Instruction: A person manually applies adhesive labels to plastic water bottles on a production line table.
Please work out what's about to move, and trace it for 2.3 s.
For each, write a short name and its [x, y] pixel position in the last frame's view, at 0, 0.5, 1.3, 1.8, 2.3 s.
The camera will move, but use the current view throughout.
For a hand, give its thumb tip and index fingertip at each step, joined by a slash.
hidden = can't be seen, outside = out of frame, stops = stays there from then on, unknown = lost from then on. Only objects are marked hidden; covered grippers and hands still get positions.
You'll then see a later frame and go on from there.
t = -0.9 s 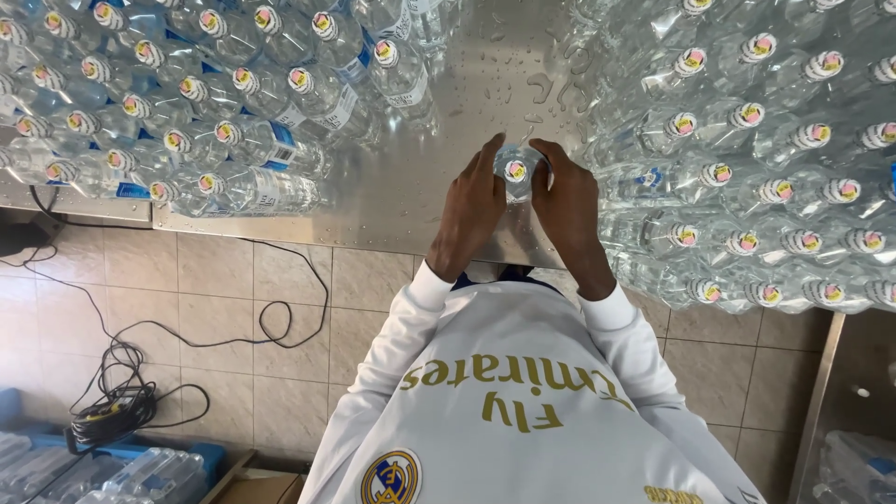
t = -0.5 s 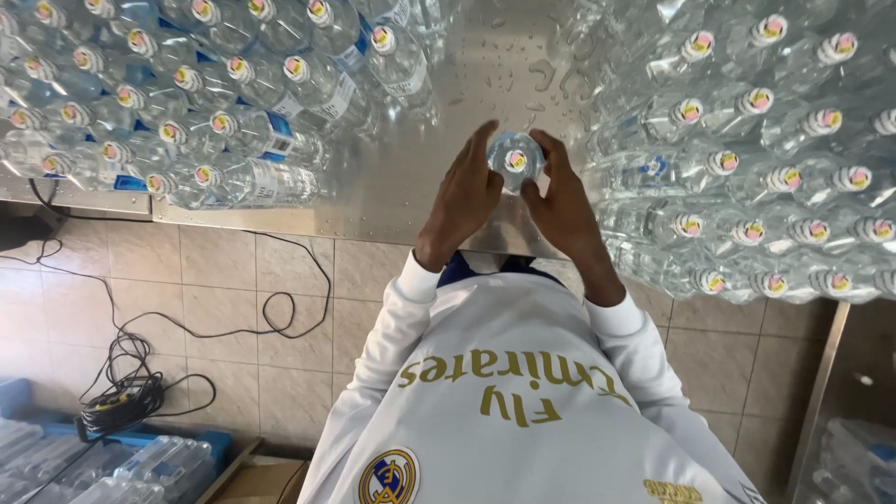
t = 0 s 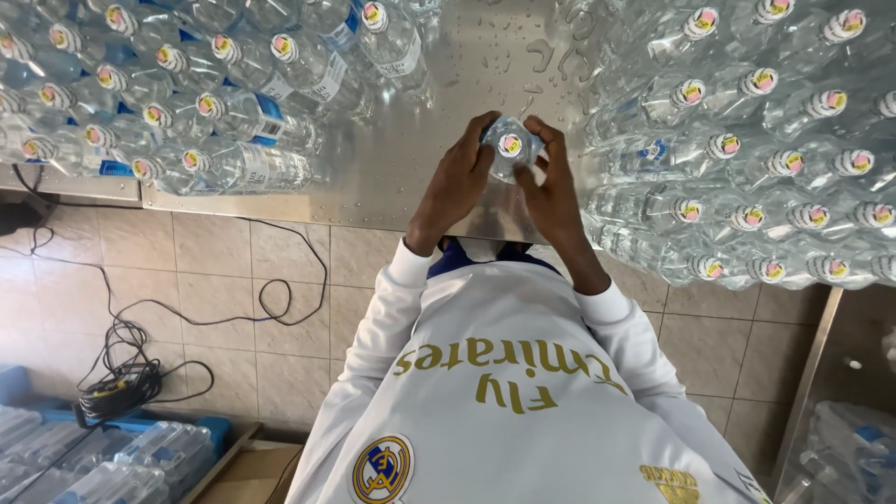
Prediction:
clear plastic water bottle with white cap: [510, 148] [510, 147] [506, 152] [500, 158] [405, 151]
left hand: [484, 152]/[497, 114] [480, 152]/[486, 120] [473, 168]/[476, 154] [463, 164]/[463, 159] [396, 196]/[402, 186]
right hand: [519, 167]/[529, 125] [537, 155]/[530, 122] [543, 152]/[528, 130] [499, 187]/[520, 145] [397, 186]/[413, 137]

